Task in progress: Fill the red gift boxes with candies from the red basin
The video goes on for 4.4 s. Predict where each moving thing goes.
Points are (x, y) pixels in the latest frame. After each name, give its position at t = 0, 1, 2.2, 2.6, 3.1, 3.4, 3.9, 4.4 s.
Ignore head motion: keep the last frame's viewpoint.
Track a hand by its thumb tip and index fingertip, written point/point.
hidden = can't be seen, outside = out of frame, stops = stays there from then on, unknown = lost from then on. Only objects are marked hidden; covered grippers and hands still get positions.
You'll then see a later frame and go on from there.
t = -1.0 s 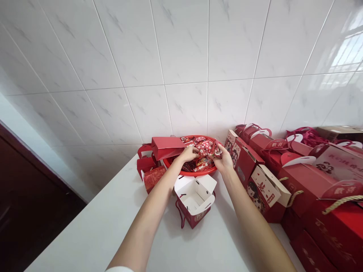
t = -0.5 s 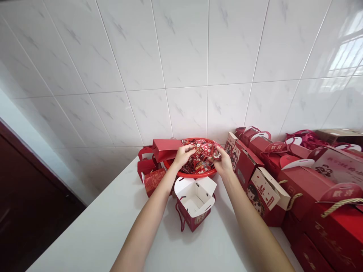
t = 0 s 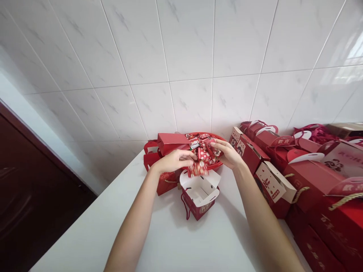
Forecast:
small red gift box with cord handles: (200, 196) (198, 202) (198, 205) (197, 205) (197, 210) (196, 209) (204, 205) (205, 200)
handful of red wrapped candies: (201, 161) (198, 200) hidden hidden hidden hidden hidden hidden
left hand: (194, 163)/(197, 161) (180, 199)/(187, 181) (193, 199)/(202, 181) (185, 195)/(181, 185) (192, 198)/(192, 191) (202, 200)/(191, 201) (200, 206)/(205, 183) (203, 199)/(203, 173)
right hand: (209, 145)/(209, 145) (199, 179)/(192, 176) (211, 199)/(209, 181) (209, 204)/(206, 195) (206, 216)/(206, 205) (206, 199)/(208, 189) (220, 192)/(220, 184) (230, 189)/(228, 181)

